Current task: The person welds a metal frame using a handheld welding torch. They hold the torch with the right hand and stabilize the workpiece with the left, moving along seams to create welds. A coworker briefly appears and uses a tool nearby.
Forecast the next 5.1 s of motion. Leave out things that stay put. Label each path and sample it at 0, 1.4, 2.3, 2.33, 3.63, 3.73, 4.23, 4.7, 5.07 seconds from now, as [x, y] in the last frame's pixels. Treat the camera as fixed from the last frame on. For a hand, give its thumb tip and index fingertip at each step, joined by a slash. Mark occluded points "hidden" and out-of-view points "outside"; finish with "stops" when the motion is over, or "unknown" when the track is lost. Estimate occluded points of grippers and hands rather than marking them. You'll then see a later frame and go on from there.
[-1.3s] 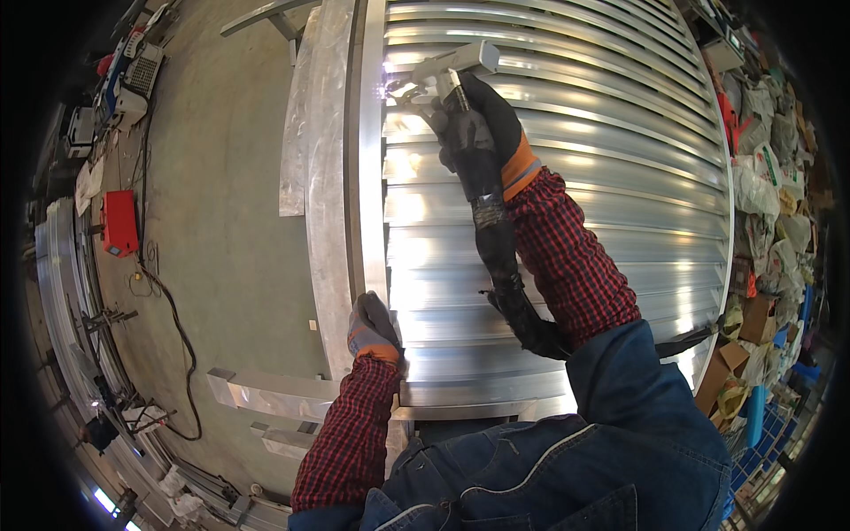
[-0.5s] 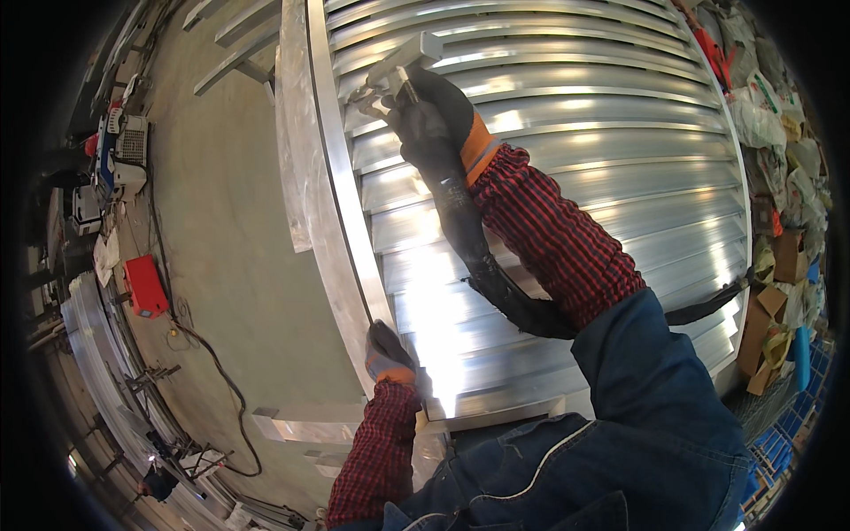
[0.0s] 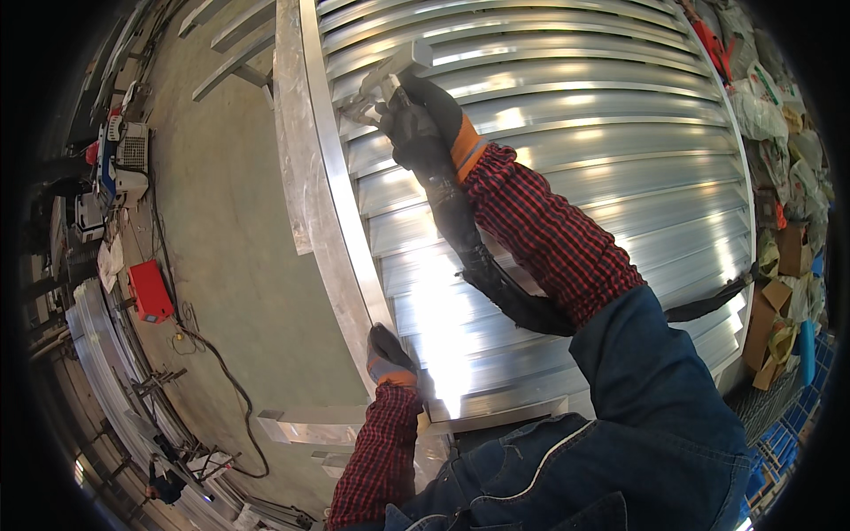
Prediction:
silver handheld welding torch with black-wrapped cable: [389, 82] [395, 88] [398, 95] [398, 95] [363, 331] [377, 334] [406, 332] [442, 311] [449, 302]
left hand: [382, 328]/[382, 328] [381, 326]/[381, 326] [379, 327]/[386, 330] [379, 327]/[386, 330] [410, 328]/[401, 322] [413, 328]/[403, 321] [392, 324]/[395, 324] stops
right hand: [406, 80]/[389, 94] [415, 83]/[392, 100] [416, 92]/[391, 116] [417, 92]/[392, 116] [394, 375]/[390, 329] [404, 376]/[401, 330] [428, 368]/[422, 334] [462, 357]/[447, 328] [465, 350]/[451, 330]

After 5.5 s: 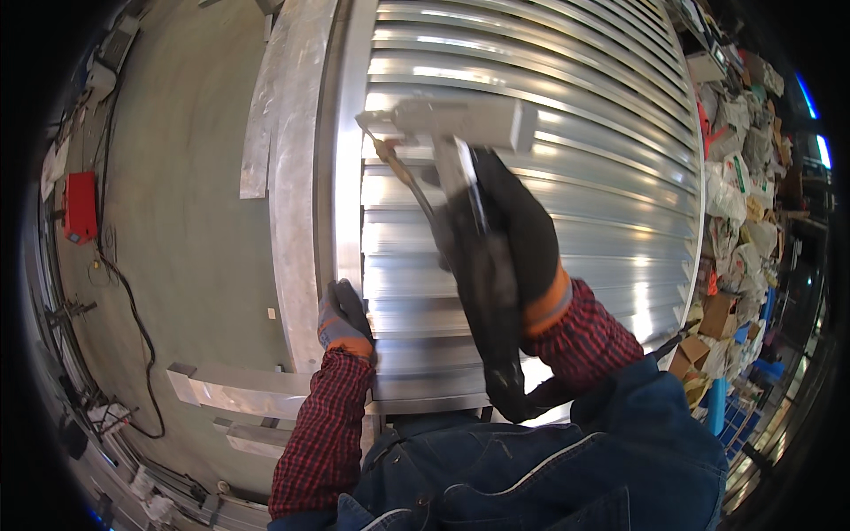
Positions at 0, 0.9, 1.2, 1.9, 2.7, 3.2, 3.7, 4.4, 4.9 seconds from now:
silver handheld welding torch with black-wrapped cable: [452, 137] [441, 80] [437, 81] [437, 82] [441, 90] [441, 93] [442, 98] [447, 108] [450, 131]
right hand: [490, 170]/[447, 194] [462, 83]/[432, 93] [456, 88]/[427, 91] [455, 85]/[431, 94] [464, 90]/[432, 97] [465, 94]/[430, 101] [465, 102]/[432, 112] [471, 116]/[434, 123] [467, 148]/[433, 158]

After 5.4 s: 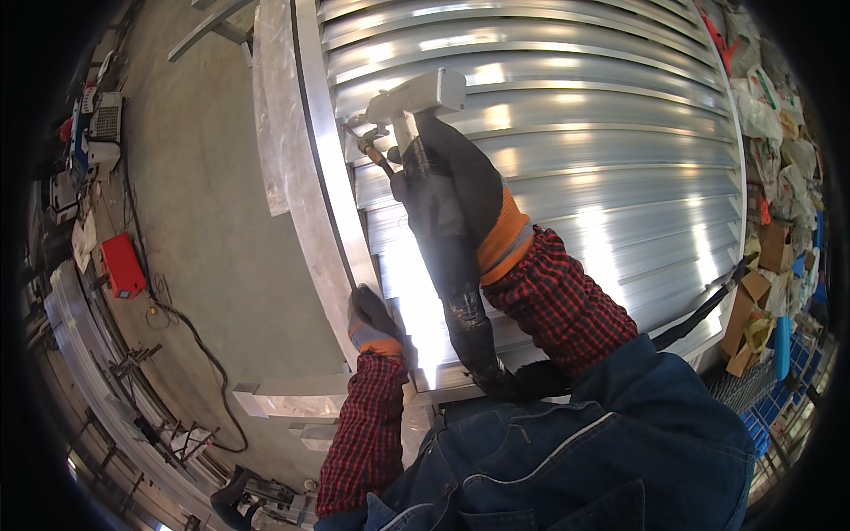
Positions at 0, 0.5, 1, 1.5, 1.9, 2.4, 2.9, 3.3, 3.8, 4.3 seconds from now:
silver handheld welding torch with black-wrapped cable: [405, 113] [400, 115] [401, 116] [401, 118] [404, 123] [407, 128] [410, 135] [411, 140] [413, 146] [414, 113]
left hand: [369, 293]/[368, 291] [368, 294]/[369, 293] [384, 304]/[357, 285] [378, 303]/[356, 286] [379, 296]/[364, 288] [370, 288]/[369, 291] stops
right hand: [428, 127]/[403, 146] [421, 131]/[397, 150] [425, 120]/[396, 150] [425, 127]/[396, 156] [432, 126]/[399, 157] [436, 132]/[406, 159] [439, 137]/[410, 169] [440, 147]/[409, 176] [444, 149]/[417, 184] [448, 121]/[418, 161]

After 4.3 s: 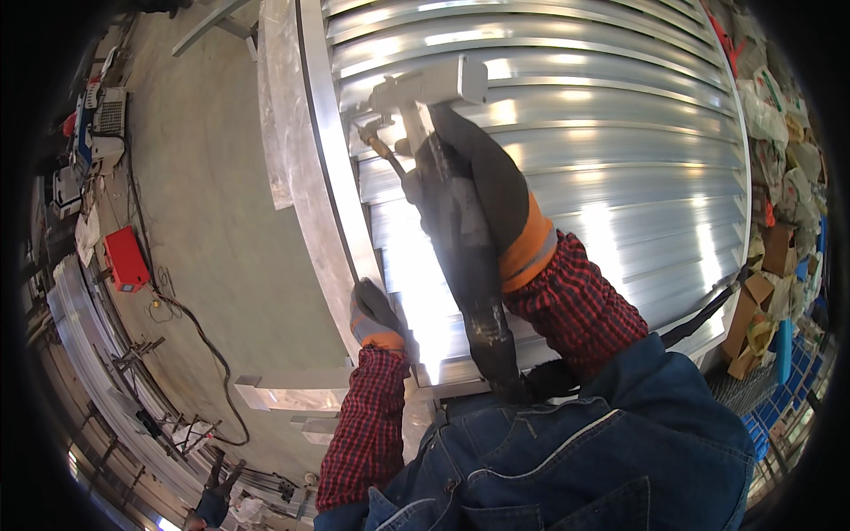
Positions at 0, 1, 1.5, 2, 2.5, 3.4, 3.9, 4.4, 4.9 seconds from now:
silver handheld welding torch with black-wrapped cable: [418, 106] [396, 64] [398, 62] [398, 63] [400, 66] [404, 76] [407, 81] [414, 88] [453, 100]
right hand: [453, 115]/[422, 154] [415, 62]/[391, 91] [418, 56]/[394, 81] [417, 57]/[395, 80] [421, 64]/[403, 90] [426, 73]/[405, 102] [432, 84]/[411, 108] [446, 91]/[412, 116] [445, 174]/[435, 189]

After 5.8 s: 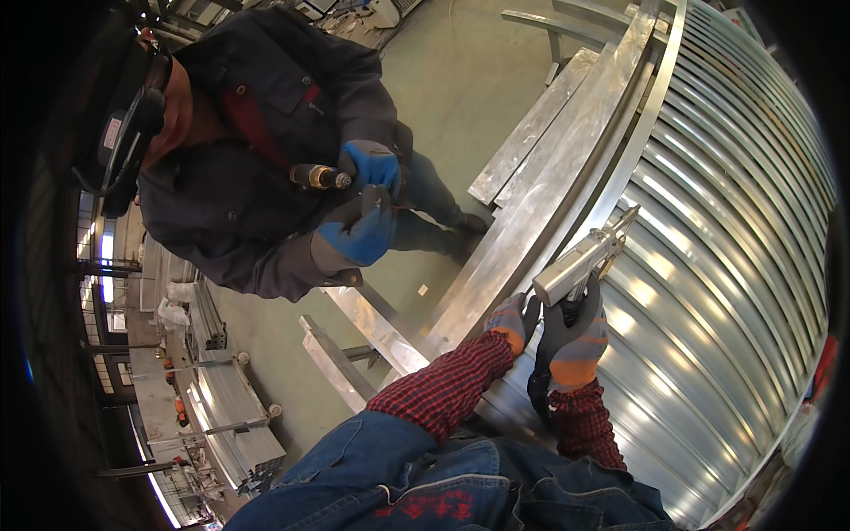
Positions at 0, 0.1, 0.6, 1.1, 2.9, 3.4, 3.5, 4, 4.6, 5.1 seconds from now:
silver handheld welding torch with black-wrapped cable: [580, 265] [574, 269] [564, 265] [557, 263] [548, 264] stops
right hand: [549, 301]/[585, 274] [543, 305]/[581, 277] [540, 300]/[572, 275] [534, 293]/[567, 274] [674, 371]/[688, 366] stops

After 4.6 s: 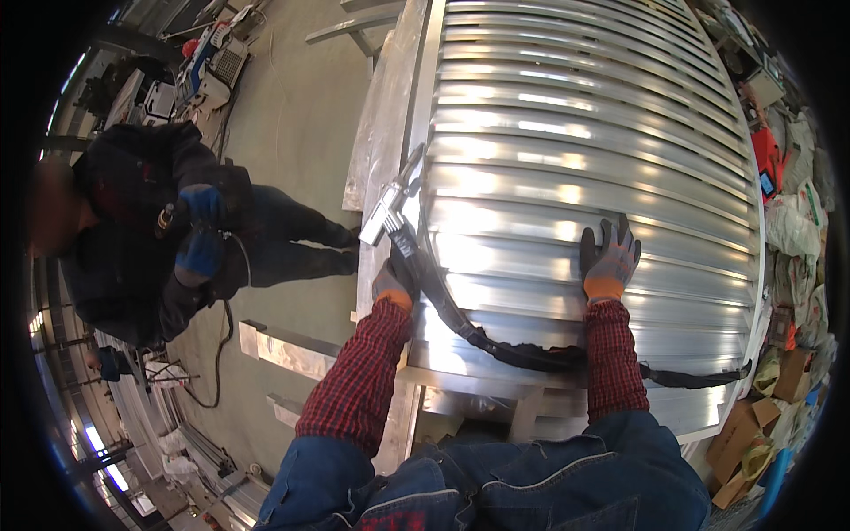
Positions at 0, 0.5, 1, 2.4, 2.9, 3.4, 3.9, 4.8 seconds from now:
silver handheld welding torch with black-wrapped cable: [392, 212] [392, 212] [392, 212] [392, 212] [392, 212] [393, 207] [383, 214] [404, 132]
left hand: [409, 266]/[401, 259] [407, 268]/[400, 260] [419, 268]/[409, 260] [396, 255]/[408, 271] [410, 255]/[415, 267] [414, 253]/[412, 265] [417, 259]/[411, 268] [398, 264]/[402, 274]
right hand: [590, 233]/[608, 220] [590, 233]/[606, 223] [590, 235]/[608, 225] [409, 257]/[420, 220] [407, 255]/[412, 211] [410, 246]/[411, 206] [399, 271]/[414, 215] [443, 169]/[413, 182]

